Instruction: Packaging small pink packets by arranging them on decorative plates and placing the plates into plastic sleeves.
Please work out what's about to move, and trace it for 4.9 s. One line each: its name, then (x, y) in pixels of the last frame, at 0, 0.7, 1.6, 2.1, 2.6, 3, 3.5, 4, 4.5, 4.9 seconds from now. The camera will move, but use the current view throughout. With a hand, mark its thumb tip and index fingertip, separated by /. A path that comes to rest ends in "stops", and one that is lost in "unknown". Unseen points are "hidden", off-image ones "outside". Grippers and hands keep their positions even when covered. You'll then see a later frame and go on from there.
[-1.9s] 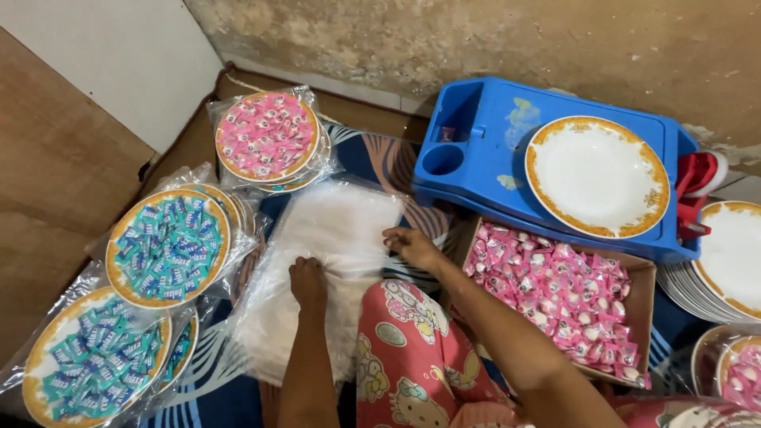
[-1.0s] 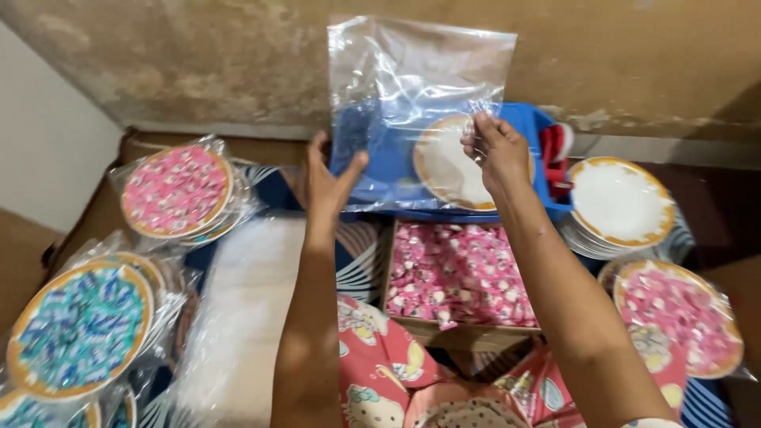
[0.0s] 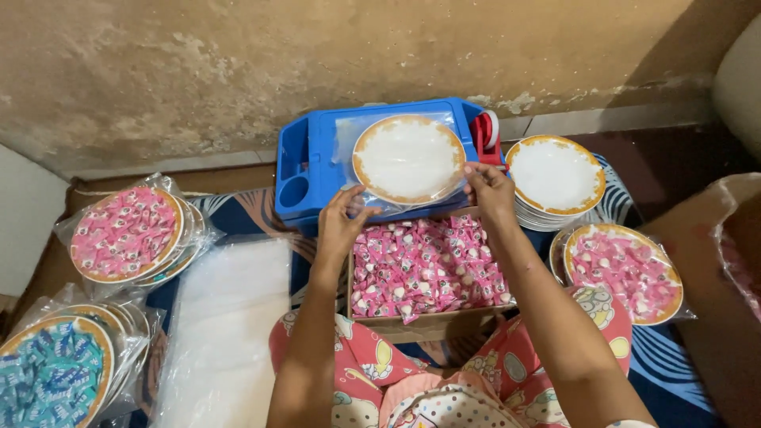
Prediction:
clear plastic sleeve: (398, 160) (397, 159) (415, 148) (407, 149) (396, 150) (385, 148) (380, 142) (387, 148) (408, 138) (408, 138)
white plate with orange rim: (409, 159) (409, 159) (409, 159) (409, 159) (409, 159) (409, 159) (407, 162) (464, 238) (436, 253) (424, 218)
left hand: (381, 211)/(367, 187) (357, 191)/(356, 191) (385, 177)/(385, 172) (365, 185)/(363, 187) (348, 181)/(349, 182) (361, 197)/(368, 205) (346, 170)/(352, 153) (355, 176)/(358, 151) (366, 199)/(373, 178) (366, 209)/(368, 191)
right hand: (466, 170)/(468, 166) (463, 177)/(461, 174) (467, 197)/(471, 168) (443, 198)/(454, 170) (466, 169)/(463, 164) (468, 164)/(473, 170) (444, 181)/(450, 185) (523, 234)/(521, 213) (485, 225)/(488, 196) (476, 205)/(473, 183)

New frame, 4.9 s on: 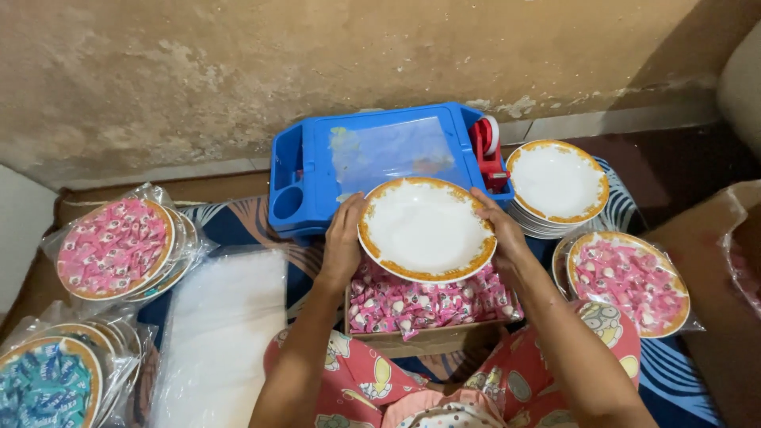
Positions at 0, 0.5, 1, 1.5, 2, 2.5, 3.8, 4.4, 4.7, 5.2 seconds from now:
white plate with orange rim: (426, 228) (415, 184) (424, 180) stops
small pink packets: hidden hidden hidden hidden hidden (484, 276) (430, 189) stops
small pink packets: hidden hidden hidden hidden hidden hidden hidden (492, 269) (486, 206) (434, 205)
small pink packets: hidden hidden hidden hidden hidden hidden hidden (380, 280) (376, 212) (419, 202)
left hand: (366, 221)/(368, 202) (352, 192)/(350, 171) (351, 211)/(338, 200) (402, 286)/(391, 267) (387, 290)/(391, 274) (384, 285)/(387, 275) (391, 289)/(387, 276) (389, 283)/(387, 274) (387, 209)/(382, 201) (394, 288)/(386, 270)
right hand: (479, 214)/(476, 190) (466, 177)/(471, 159) (490, 182)/(492, 174) (457, 283)/(460, 264) (476, 262)/(478, 248) (486, 271)/(482, 252) (470, 279)/(468, 267) (495, 246)/(493, 248) (515, 180)/(498, 179) (464, 281)/(468, 260)

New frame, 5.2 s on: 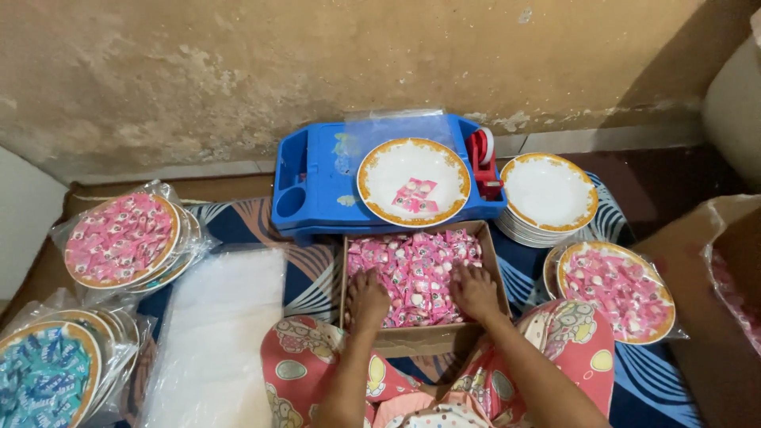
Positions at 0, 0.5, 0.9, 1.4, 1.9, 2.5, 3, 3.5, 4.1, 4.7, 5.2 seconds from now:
left hand: (382, 286)/(375, 270) (374, 287)/(382, 268) (371, 243)/(363, 234) (375, 266)/(363, 252) (377, 290)/(377, 278) (377, 277)/(375, 261) (379, 286)/(371, 278) (358, 237)/(355, 236) (382, 285)/(369, 267) (366, 298)/(369, 276) (380, 200)/(366, 172)
right hand: (450, 283)/(455, 263) (464, 269)/(464, 242) (479, 247)/(480, 237) (462, 259)/(463, 235) (447, 278)/(446, 262) (465, 264)/(464, 259) (462, 264)/(459, 260) (486, 232)/(484, 227) (446, 281)/(448, 266) (462, 271)/(457, 266) (448, 199)/(445, 186)

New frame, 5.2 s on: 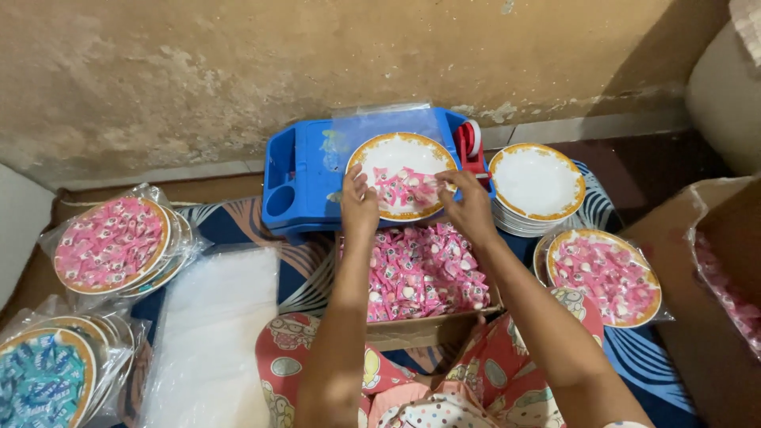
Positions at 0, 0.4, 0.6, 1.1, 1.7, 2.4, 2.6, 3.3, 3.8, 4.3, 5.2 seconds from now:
left hand: (372, 193)/(357, 166) (370, 266)/(368, 252) (370, 272)/(371, 257) (368, 277)/(366, 260) (371, 285)/(364, 265) (357, 197)/(341, 181) (360, 245)/(351, 227) (372, 282)/(371, 268) (371, 282)/(372, 271) (371, 280)/(364, 263) (354, 210)/(345, 197)
right hand: (440, 191)/(436, 177) (398, 195)/(393, 189) (396, 203)/(390, 201) (446, 225)/(433, 224) (445, 268)/(440, 255) (453, 166)/(455, 151) (436, 191)/(429, 180) (405, 196)/(402, 187) (407, 196)/(384, 181) (444, 268)/(445, 250) (474, 194)/(472, 180)

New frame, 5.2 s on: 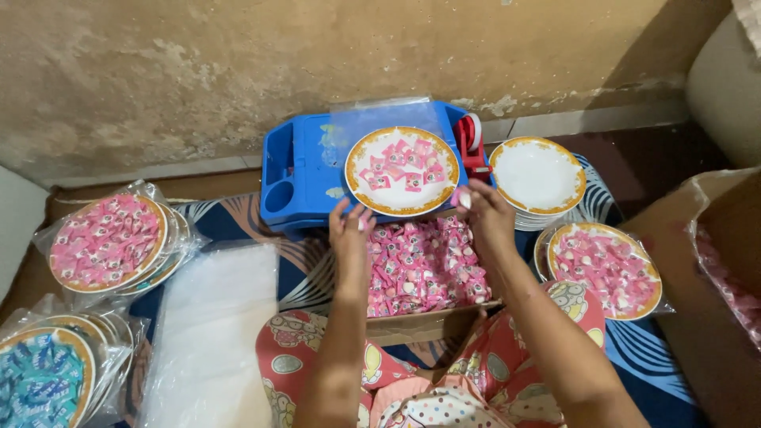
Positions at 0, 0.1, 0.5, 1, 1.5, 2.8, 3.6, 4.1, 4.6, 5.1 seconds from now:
small pink packets: (461, 199) (453, 180) hidden hidden hidden hidden hidden hidden hidden hidden
small pink packets: (361, 222) (371, 191) hidden hidden hidden hidden hidden hidden hidden hidden
left hand: (353, 213)/(344, 199) (365, 178)/(350, 165) (368, 271)/(360, 255) (372, 284)/(372, 272) (347, 250)/(342, 242) (368, 285)/(369, 273) (368, 278)/(371, 271) (356, 257)/(346, 248) (366, 233)/(344, 220) (370, 289)/(373, 271)
right hand: (475, 195)/(473, 181) (463, 170)/(464, 153) (447, 262)/(449, 249) (446, 269)/(440, 256) (474, 232)/(473, 221) (427, 192)/(415, 182) (458, 258)/(456, 250) (482, 236)/(479, 226) (458, 228)/(460, 208) (447, 271)/(442, 255)

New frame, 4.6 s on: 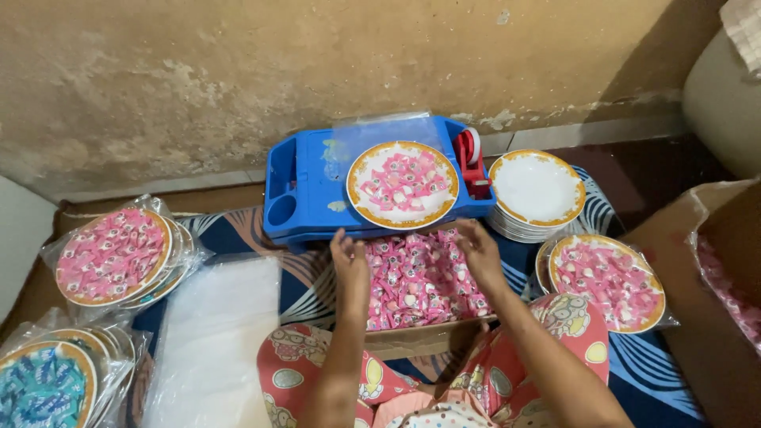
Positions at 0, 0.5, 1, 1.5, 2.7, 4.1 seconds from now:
left hand: (363, 245)/(342, 232) (368, 300)/(372, 283) (347, 289)/(342, 277) (359, 253)/(347, 240) (356, 288)/(358, 279) (365, 292)/(367, 281)
right hand: (454, 239)/(456, 219) (445, 283)/(440, 266) (468, 258)/(468, 247) (455, 243)/(458, 230) (466, 265)/(460, 257) (385, 200)/(382, 184)

